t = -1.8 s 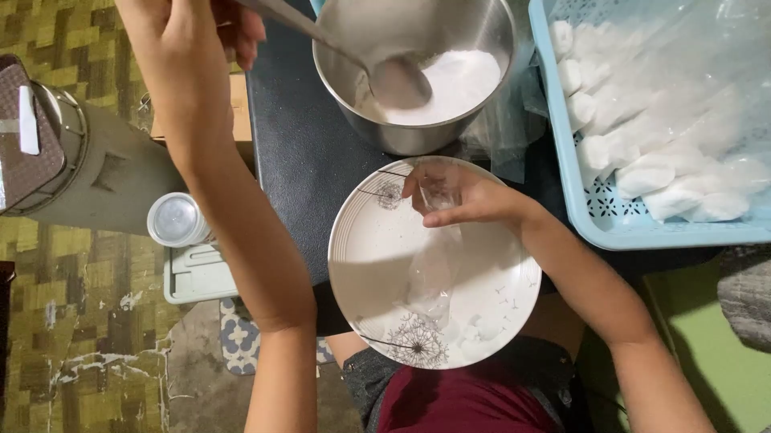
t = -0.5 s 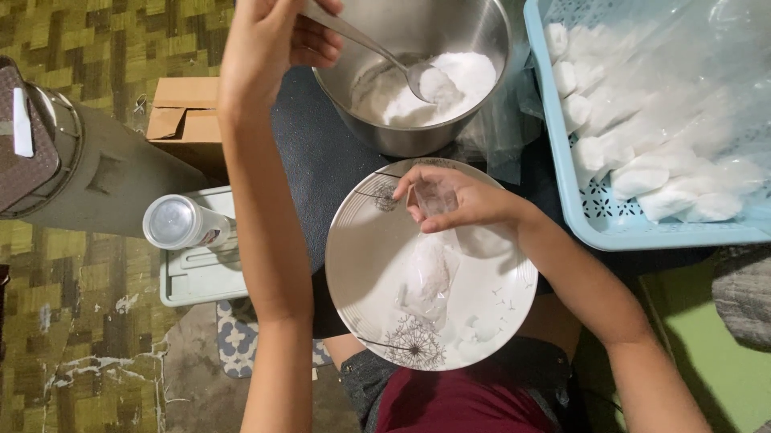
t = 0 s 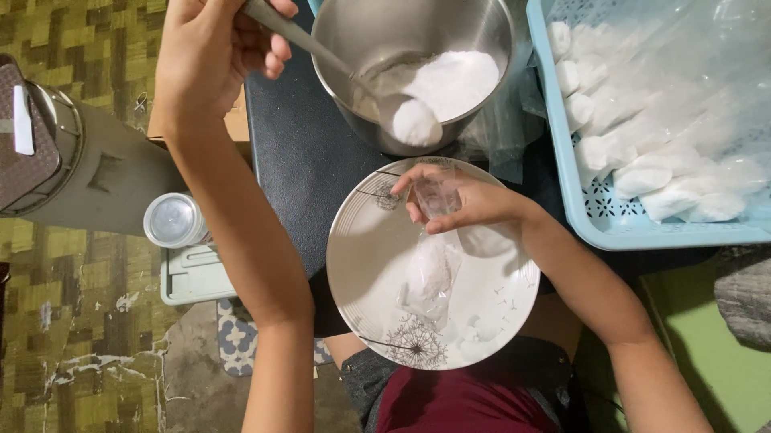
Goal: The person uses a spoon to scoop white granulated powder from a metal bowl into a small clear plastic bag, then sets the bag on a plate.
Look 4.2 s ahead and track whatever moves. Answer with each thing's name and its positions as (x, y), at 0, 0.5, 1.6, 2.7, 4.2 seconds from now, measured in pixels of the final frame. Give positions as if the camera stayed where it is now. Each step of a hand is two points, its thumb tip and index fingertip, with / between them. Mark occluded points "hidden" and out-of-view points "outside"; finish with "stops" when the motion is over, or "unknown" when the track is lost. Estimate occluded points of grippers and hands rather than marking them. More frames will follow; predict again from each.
metal spoon: (349, 75) (354, 106) (381, 104) (410, 44) (368, 71)
left hand: outside/(286, 14) outside/(312, 45) outside/(340, 35) (388, 11)/(388, 41) outside/(303, 12)

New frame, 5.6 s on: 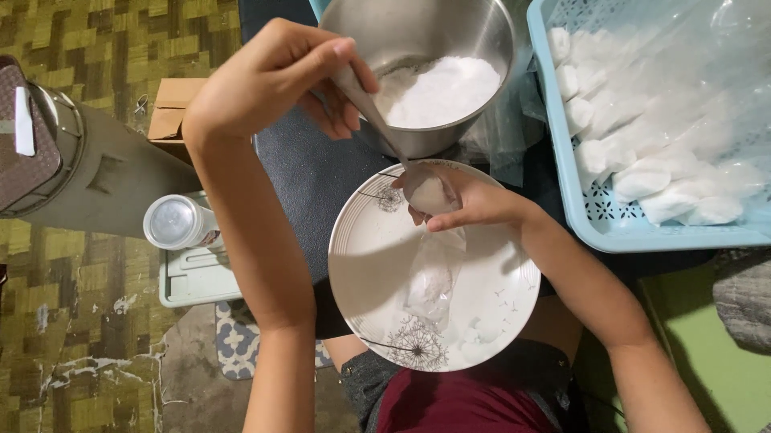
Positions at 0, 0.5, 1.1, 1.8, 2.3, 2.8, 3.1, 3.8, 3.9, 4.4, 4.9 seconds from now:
metal spoon: (385, 135) (401, 141) (355, 43) (384, 52) (380, 53) (373, 53) (373, 53) (367, 58) stops
small clear plastic bag: (435, 259) (434, 258) (435, 256) (432, 259) (436, 258) (437, 252) (437, 256) (431, 248) (434, 246) (438, 233) (439, 236)
left hand: (353, 43)/(371, 96) (363, 77)/(389, 106) outside/(274, 17) outside/(361, 21) outside/(324, 9) outside/(309, 8) outside/(302, 11) outside/(289, 0) outside/(290, 9) outside/(290, 11) outside/(287, 5)
right hand: (426, 229)/(396, 196) (415, 220)/(400, 201) (453, 165)/(391, 195) (419, 236)/(394, 201) (423, 217)/(397, 195) (417, 185)/(410, 161) (439, 236)/(421, 184) (433, 200)/(414, 192) (440, 201)/(422, 191) (436, 208)/(421, 172) (459, 183)/(466, 180)

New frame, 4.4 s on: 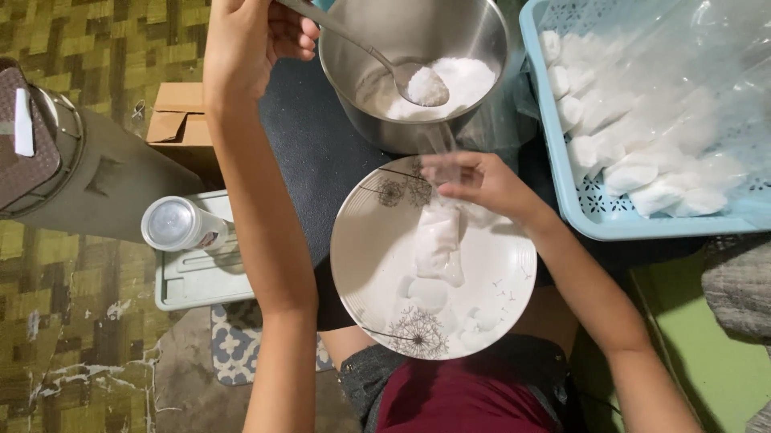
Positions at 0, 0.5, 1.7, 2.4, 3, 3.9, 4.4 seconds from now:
metal spoon: (373, 53) (371, 53) (407, 96) (407, 76) (382, 61) (396, 78) (420, 95)
left hand: outside/(301, 5) outside outside/(374, 35) outside/(330, 25) outside/(355, 19) outside/(332, 11) (353, 8)/(387, 44)
right hand: (438, 194)/(422, 161) (459, 171)/(466, 169) (461, 192)/(444, 147) (438, 198)/(426, 174) (437, 207)/(427, 185) (440, 204)/(426, 181) (442, 195)/(425, 177)

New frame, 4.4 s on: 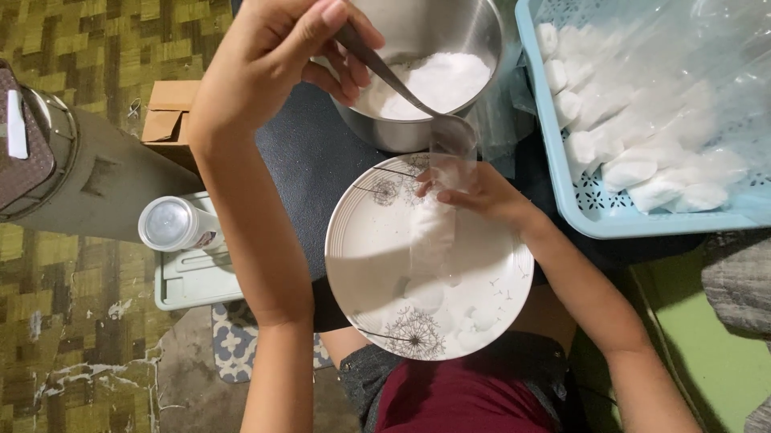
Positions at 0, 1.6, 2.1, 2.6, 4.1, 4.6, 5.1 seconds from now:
metal spoon: (410, 96) (383, 68) (365, 61) (362, 66) (357, 41) (358, 40) (376, 70)
small clear plastic bag: (438, 216) hidden (625, 169) stops
small clear plastic bag: hidden hidden hidden hidden (433, 216) (453, 214) (468, 207)
left hand: (336, 7)/(375, 43) (175, 18)/(216, 21) (183, 10)/(224, 15) (189, 9)/(229, 20) outside outside/(313, 30) (312, 14)/(347, 30)

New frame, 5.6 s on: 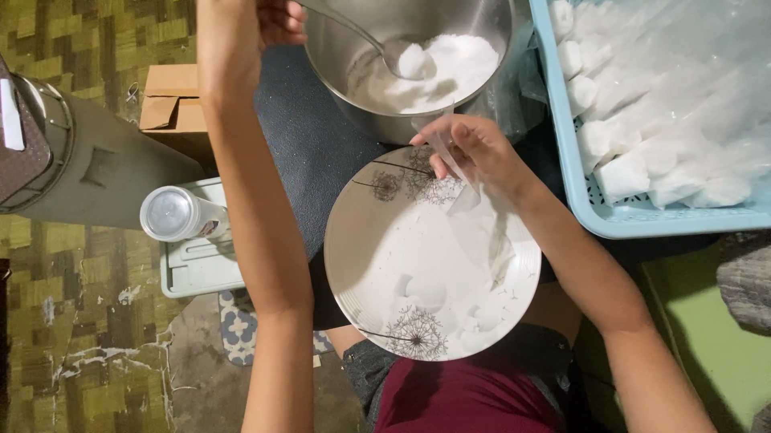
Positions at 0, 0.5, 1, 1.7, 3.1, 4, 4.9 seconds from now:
metal spoon: (367, 38) (354, 47) (350, 64) (413, 87) (357, 30) (367, 46) (355, 84)
small clear plastic bag: (467, 192) (462, 190) (464, 186) (470, 200) (453, 216) (442, 220) (442, 221)
left hand: outside outside outside outside/(372, 15) outside/(297, 17) outside outside/(269, 8)
right hand: (457, 130)/(417, 146) (440, 146)/(419, 144) (444, 142)/(422, 141) (436, 157)/(442, 149) (425, 198)/(408, 162) (409, 203)/(395, 190) (419, 207)/(422, 168)

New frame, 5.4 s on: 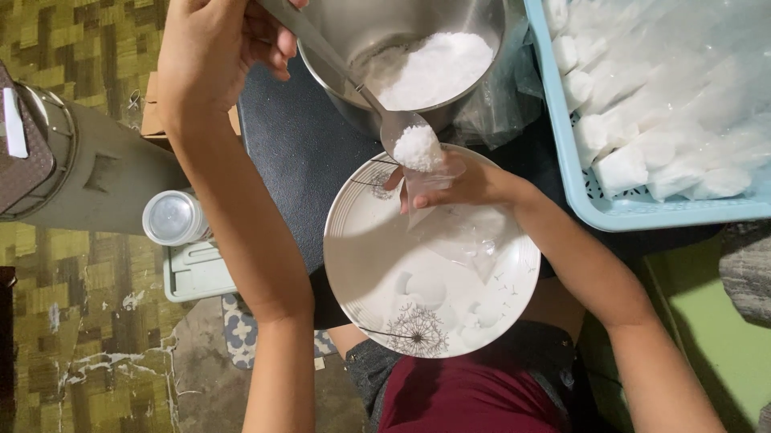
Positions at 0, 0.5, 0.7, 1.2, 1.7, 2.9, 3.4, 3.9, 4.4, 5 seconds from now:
metal spoon: (359, 88) (361, 86) (357, 83) (354, 81) (353, 78) (385, 101) (324, 28) (368, 38) (366, 39) (356, 73)
left hand: outside/(293, 4) outside outside outside outside/(260, 1) (334, 2)/(364, 48) outside outside/(339, 4) outside outside
right hand: (414, 207)/(391, 186) (420, 200)/(395, 173) (419, 203)/(393, 186) (415, 197)/(417, 191) (421, 200)/(416, 194) (406, 188)/(407, 181) (406, 198)/(402, 188) (408, 199)/(402, 190) (410, 200)/(399, 188) (415, 200)/(401, 187)

